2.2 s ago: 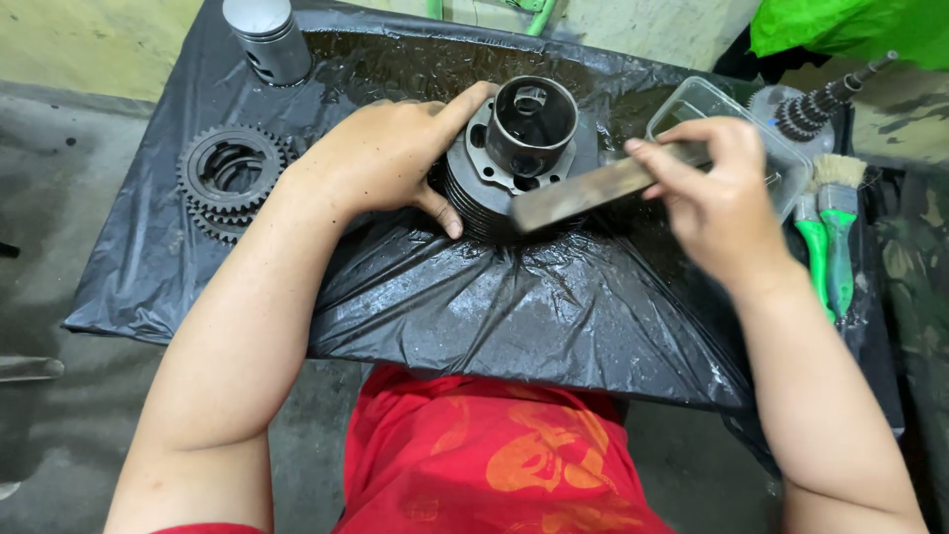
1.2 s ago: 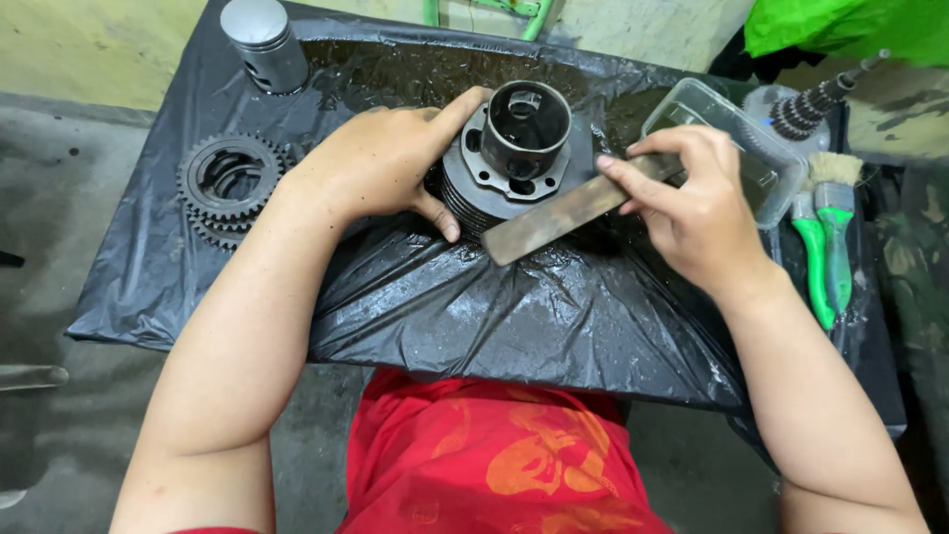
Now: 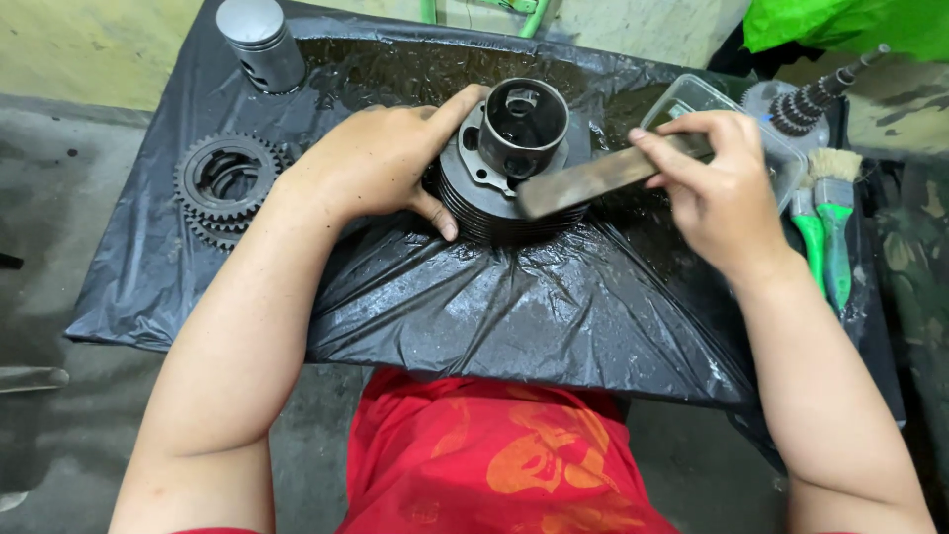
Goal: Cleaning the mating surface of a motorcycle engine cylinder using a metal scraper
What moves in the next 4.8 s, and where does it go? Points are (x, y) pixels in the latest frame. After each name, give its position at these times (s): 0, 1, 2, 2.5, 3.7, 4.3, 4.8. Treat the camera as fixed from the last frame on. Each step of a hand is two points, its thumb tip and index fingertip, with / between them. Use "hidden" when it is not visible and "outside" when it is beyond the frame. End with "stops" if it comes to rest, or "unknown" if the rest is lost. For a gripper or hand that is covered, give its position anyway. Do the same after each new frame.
wooden-handled wire brush: (623, 169) (593, 189) (575, 205) (567, 216) (605, 171) (569, 206) (567, 209)
right hand: (663, 161)/(634, 135) (644, 172)/(605, 152) (665, 181)/(590, 166) (631, 181)/(583, 173) (678, 160)/(630, 145) (641, 179)/(591, 175) (630, 187)/(594, 176)

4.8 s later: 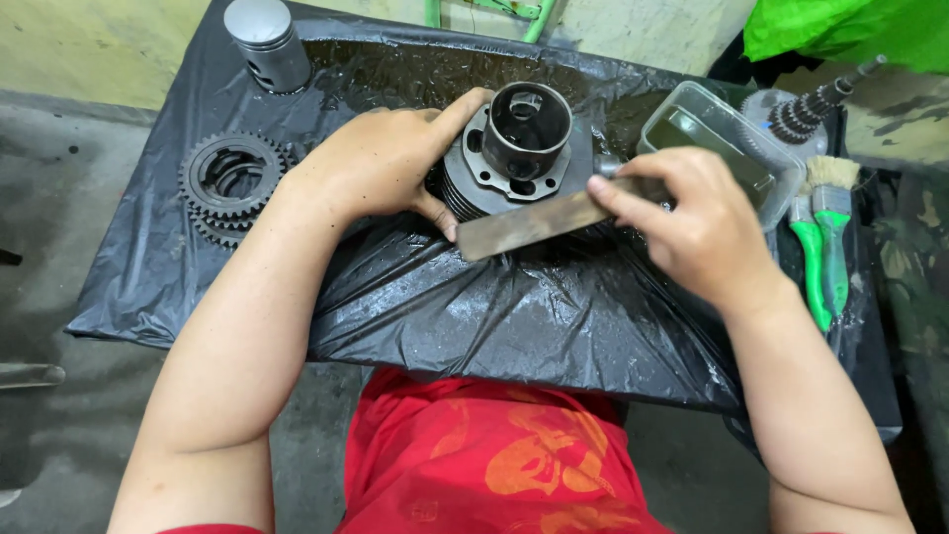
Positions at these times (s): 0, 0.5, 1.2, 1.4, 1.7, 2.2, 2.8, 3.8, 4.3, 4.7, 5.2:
wooden-handled wire brush: (569, 212) (582, 208) (573, 219) (580, 220) (561, 233) (552, 245) (602, 222) (554, 242) (553, 236) (572, 233) (609, 211)
left hand: (452, 245)/(482, 94) (453, 249)/(481, 93) (453, 245)/(483, 91) (453, 245)/(483, 93) (447, 227)/(485, 94) (445, 231)/(486, 96) (451, 247)/(483, 95) (450, 230)/(485, 94) (447, 236)/(485, 93) (453, 245)/(483, 95) (451, 246)/(483, 95)
right hand: (632, 192)/(597, 180) (629, 219)/(611, 187) (618, 227)/(607, 204) (624, 235)/(614, 208) (603, 247)/(592, 229) (591, 260)/(582, 251) (643, 208)/(645, 195) (582, 257)/(614, 247) (586, 243)/(614, 232) (601, 237)/(626, 228) (658, 203)/(670, 187)

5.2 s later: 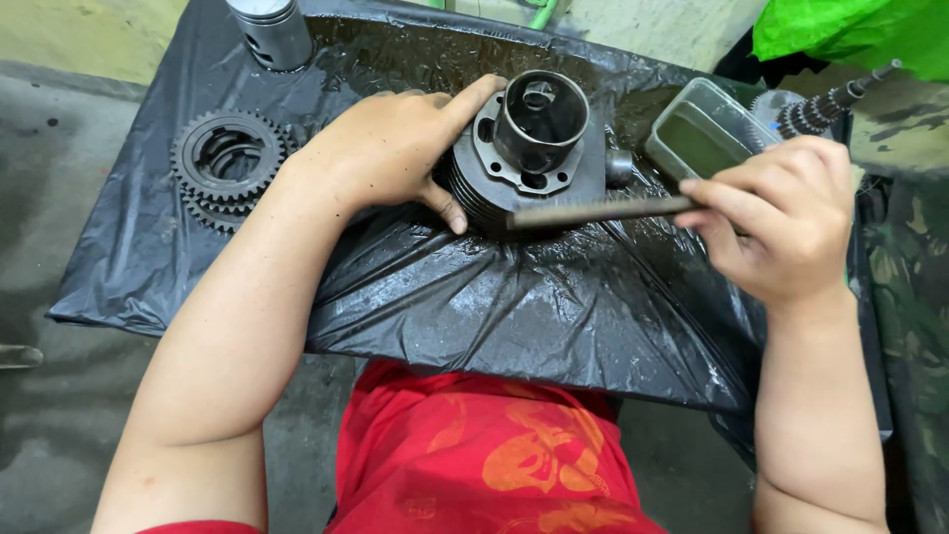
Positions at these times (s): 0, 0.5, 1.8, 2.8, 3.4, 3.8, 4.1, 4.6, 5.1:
wooden-handled wire brush: (623, 209) (590, 214) (593, 206) (600, 195) (643, 174) (653, 170) (596, 202) (629, 191) (652, 192)
right hand: (673, 203)/(687, 188) (615, 232)/(620, 173) (654, 200)/(628, 192) (658, 183)/(624, 177) (701, 162)/(665, 160) (705, 158)/(674, 157) (675, 185)/(624, 182) (688, 174)/(652, 169) (682, 188)/(688, 185)

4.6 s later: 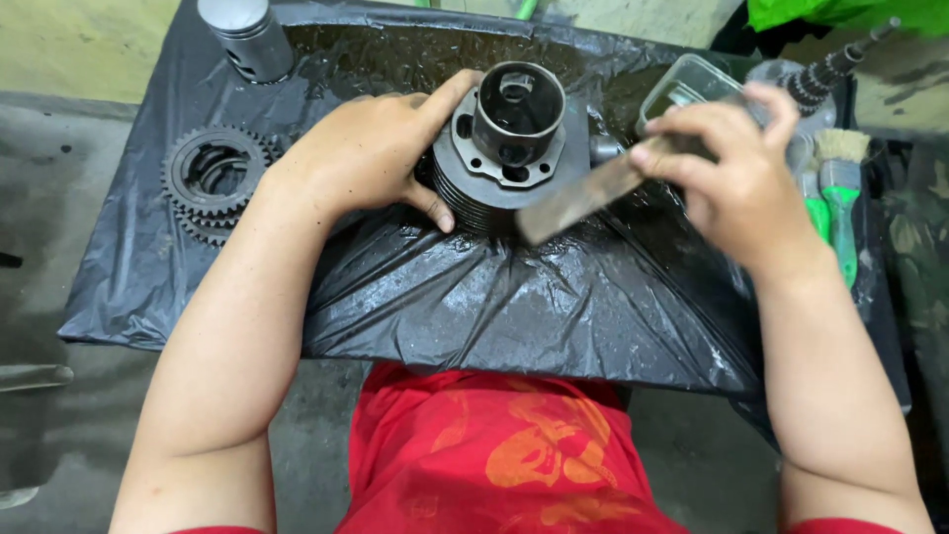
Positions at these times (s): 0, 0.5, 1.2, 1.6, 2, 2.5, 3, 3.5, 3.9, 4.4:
wooden-handled wire brush: (615, 178) (638, 177) (570, 225) (571, 220) (598, 185) (583, 182) (601, 164) (614, 157) (611, 161) (623, 152)
right hand: (675, 155)/(636, 154) (668, 170)/(673, 168) (610, 237)/(628, 228) (611, 230)/(619, 215) (654, 185)/(617, 173) (665, 173)/(594, 167) (643, 152)/(609, 137) (671, 136)/(623, 132) (654, 144)/(624, 136) (670, 134)/(645, 125)

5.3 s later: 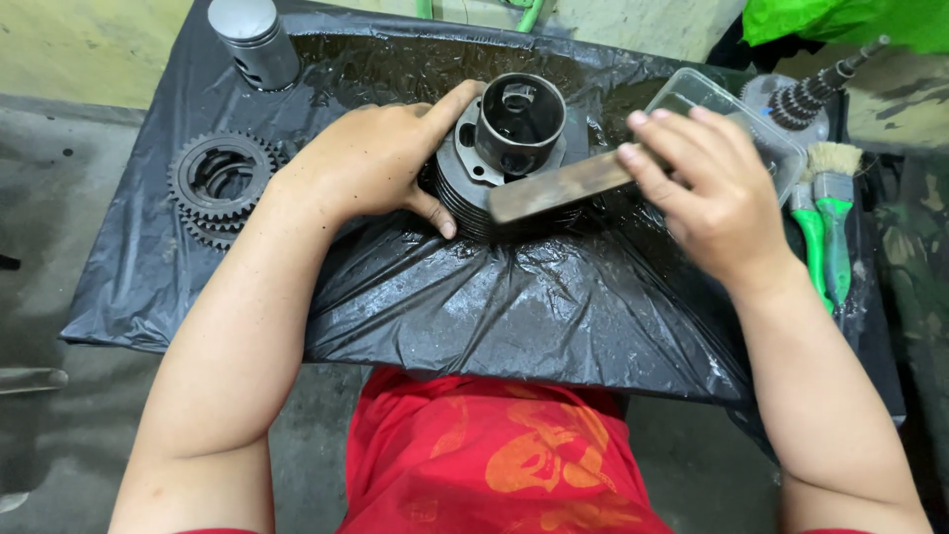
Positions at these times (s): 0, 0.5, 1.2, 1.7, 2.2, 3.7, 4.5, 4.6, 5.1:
wooden-handled wire brush: (596, 174) (605, 171) (567, 190) (569, 189) (584, 179) (595, 203) (541, 218) (548, 222) (603, 201)
left hand: (449, 246)/(474, 86) (448, 245)/(475, 86) (443, 230)/(475, 87) (450, 243)/(474, 85) (449, 245)/(474, 85) (445, 244)/(475, 86) (433, 219)/(475, 87) (434, 219)/(474, 85) (445, 242)/(473, 89)
right hand: (652, 161)/(621, 148) (667, 157)/(632, 145) (607, 191)/(579, 172) (611, 184)/(587, 165) (618, 172)/(601, 153) (650, 223)/(619, 195) (607, 240)/(551, 209) (623, 235)/(562, 215) (661, 229)/(607, 203)

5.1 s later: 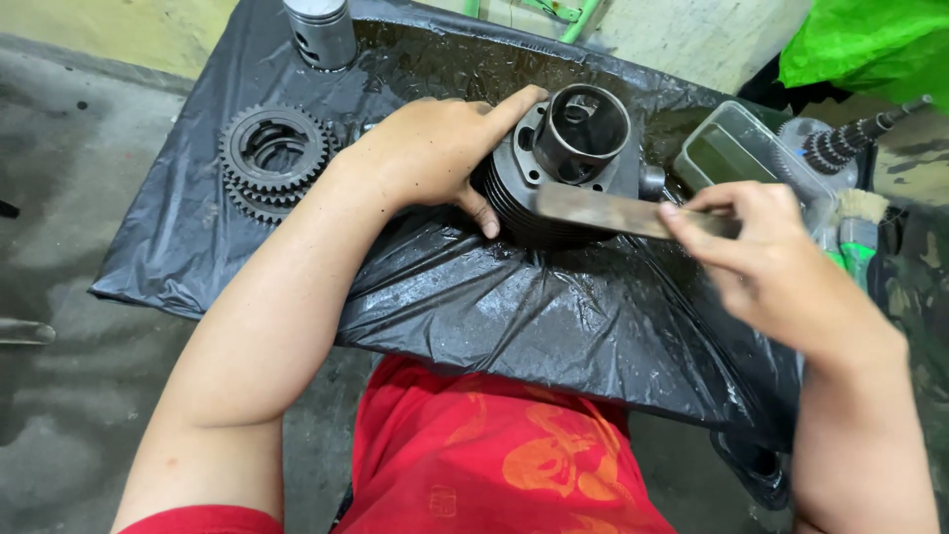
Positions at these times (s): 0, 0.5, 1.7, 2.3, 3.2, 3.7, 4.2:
wooden-handled wire brush: (649, 220) (670, 202) (679, 157) (643, 185) (639, 181) (652, 177) (679, 173)
left hand: (486, 241)/(536, 95) (490, 245)/(531, 69) (497, 241)/(506, 109) stops
right hand: (702, 253)/(655, 222) (723, 228)/(688, 193) (709, 142)/(679, 136) (667, 169)/(643, 164) (661, 172)/(638, 160) (683, 156)/(668, 148) (733, 171)/(693, 148)

